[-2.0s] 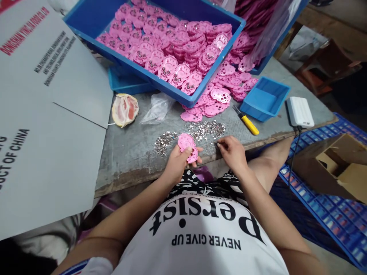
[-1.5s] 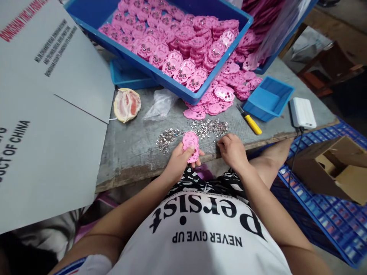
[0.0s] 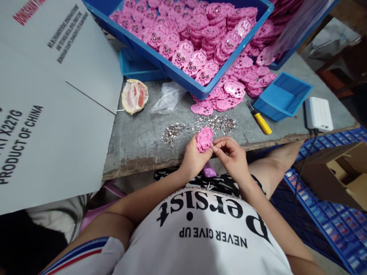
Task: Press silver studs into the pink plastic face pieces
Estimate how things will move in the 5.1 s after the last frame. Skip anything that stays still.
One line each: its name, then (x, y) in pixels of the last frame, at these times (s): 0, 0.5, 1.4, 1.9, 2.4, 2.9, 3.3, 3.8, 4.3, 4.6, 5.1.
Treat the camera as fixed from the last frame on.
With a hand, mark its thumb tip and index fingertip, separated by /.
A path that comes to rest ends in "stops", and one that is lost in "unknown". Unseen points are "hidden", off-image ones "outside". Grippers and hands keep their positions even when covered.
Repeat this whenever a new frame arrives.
pink plastic face piece: (205, 140) (209, 146) (212, 148) (206, 145) (191, 140) stops
left hand: (213, 149)/(207, 140) (212, 148)/(214, 140) (214, 146)/(218, 142) (214, 152)/(213, 141) (198, 144)/(194, 137) stops
right hand: (213, 147)/(215, 151) (217, 146)/(219, 152) (213, 148)/(217, 154) (218, 142)/(216, 142) (214, 131)/(213, 133) (221, 136)/(218, 137) (210, 140)/(209, 141) (218, 136)/(219, 137) (214, 138)/(212, 136) (209, 139)/(208, 139) (216, 139)/(212, 138)

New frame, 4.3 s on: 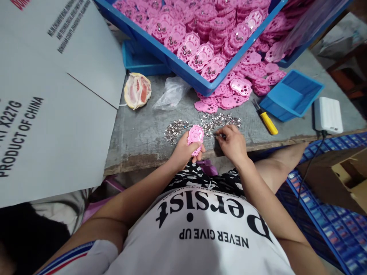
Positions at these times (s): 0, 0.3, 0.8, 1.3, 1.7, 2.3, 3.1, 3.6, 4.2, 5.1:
pink plastic face piece: (196, 139) (196, 139) (196, 139) (174, 137) (144, 134) (162, 129) (166, 131) (165, 131) (165, 131) (178, 139)
left hand: (203, 143)/(198, 136) (203, 143)/(199, 136) (203, 143)/(198, 136) (183, 138)/(177, 134) (154, 133)/(148, 131) (169, 131)/(165, 126) (173, 133)/(171, 130) (173, 132)/(170, 130) (172, 132)/(169, 130) (171, 134)/(186, 135)
right hand: (218, 136)/(215, 135) (213, 137)/(212, 138) (219, 138)/(216, 136) (211, 140)/(208, 141) (178, 137)/(173, 130) (205, 137)/(203, 132) (200, 140)/(197, 142) (200, 141)/(197, 142) (199, 142)/(193, 142) (195, 137)/(199, 143)

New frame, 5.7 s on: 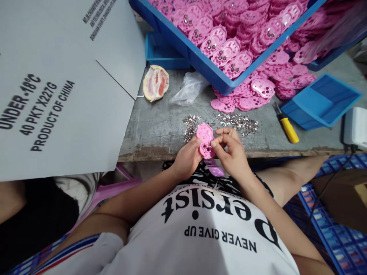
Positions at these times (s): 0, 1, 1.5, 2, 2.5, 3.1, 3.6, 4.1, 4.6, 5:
pink plastic face piece: (206, 141) (205, 140) (192, 138) (190, 137) (190, 137) (186, 137) (182, 136) stops
left hand: (204, 137)/(212, 132) (205, 135)/(210, 129) (201, 144)/(197, 134) (198, 142)/(195, 133) (198, 143)/(194, 134) (195, 142)/(191, 133) (191, 141)/(187, 132) stops
right hand: (213, 142)/(214, 148) (213, 143)/(213, 146) (220, 130)/(215, 126) (224, 133)/(215, 133) (214, 133)/(207, 131) (221, 142)/(212, 143) (216, 143)/(211, 143) (210, 141)/(207, 142) (220, 139)/(213, 140) (206, 139)/(204, 138)

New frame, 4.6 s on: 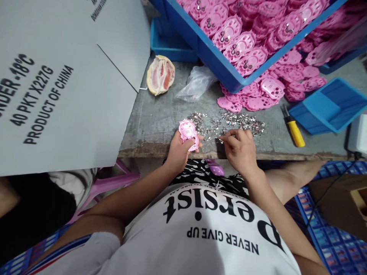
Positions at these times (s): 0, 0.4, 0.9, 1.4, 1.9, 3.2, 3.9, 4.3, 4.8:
pink plastic face piece: (189, 134) (189, 134) (194, 136) (206, 136) (207, 140) (209, 141) (207, 139) (180, 131) (180, 130)
left hand: (198, 140)/(193, 131) (198, 141)/(193, 131) (201, 138)/(198, 131) (210, 141)/(212, 128) (216, 151)/(212, 129) (221, 153)/(211, 132) (216, 151)/(209, 130) (187, 137)/(180, 123) (187, 137)/(177, 122)
right hand: (226, 140)/(219, 140) (212, 138)/(210, 137) (216, 139)/(217, 143) (216, 143)/(218, 145) (217, 142)/(219, 146) (221, 141)/(221, 145) (217, 140)/(221, 139) (214, 140)/(212, 139) (210, 141)/(206, 140)

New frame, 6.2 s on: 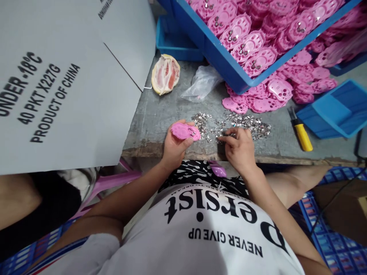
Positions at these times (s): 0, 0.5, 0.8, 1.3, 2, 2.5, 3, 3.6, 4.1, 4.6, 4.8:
pink plastic face piece: (186, 131) (187, 131) (187, 132) (187, 132) (187, 132) (187, 133) (189, 134) (190, 134) (188, 134) (202, 141) (208, 140)
left hand: (193, 140)/(184, 123) (194, 140)/(184, 123) (194, 140)/(185, 123) (194, 140)/(184, 123) (194, 140)/(185, 123) (195, 142)/(186, 123) (196, 146)/(189, 124) (197, 144)/(189, 123) (193, 140)/(188, 121) (216, 145)/(216, 136) (221, 144)/(218, 142)
right hand: (228, 140)/(217, 138) (229, 143)/(219, 143) (220, 141)/(210, 138) (222, 136)/(213, 133) (228, 139)/(219, 138) (214, 135)/(211, 136) (216, 134)/(212, 134) (216, 140)/(213, 142) (214, 135)/(210, 138) (224, 138)/(225, 142) (224, 142)/(226, 147)

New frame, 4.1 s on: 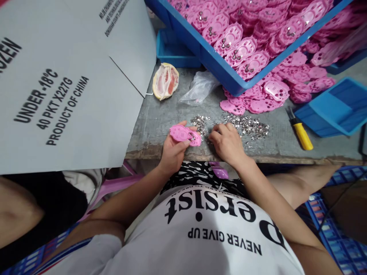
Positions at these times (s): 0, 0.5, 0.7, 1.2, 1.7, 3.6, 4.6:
pink plastic face piece: (186, 136) (199, 142) (205, 141) (205, 145) (215, 146) (217, 136) (235, 44)
small silver stud: hidden (219, 139) (218, 142) (225, 144) (231, 142) hidden hidden
left hand: (190, 141)/(186, 123) (213, 145)/(213, 137) (218, 145)/(215, 143) (223, 144)/(218, 148) (228, 140)/(228, 144) (227, 146)/(220, 124) (243, 48)/(243, 29)
right hand: (212, 136)/(209, 140) (219, 138)/(221, 142) (219, 142)/(222, 147) (225, 144)/(227, 144) (233, 141)/(234, 146) (241, 141)/(239, 146) (261, 142)/(258, 143)

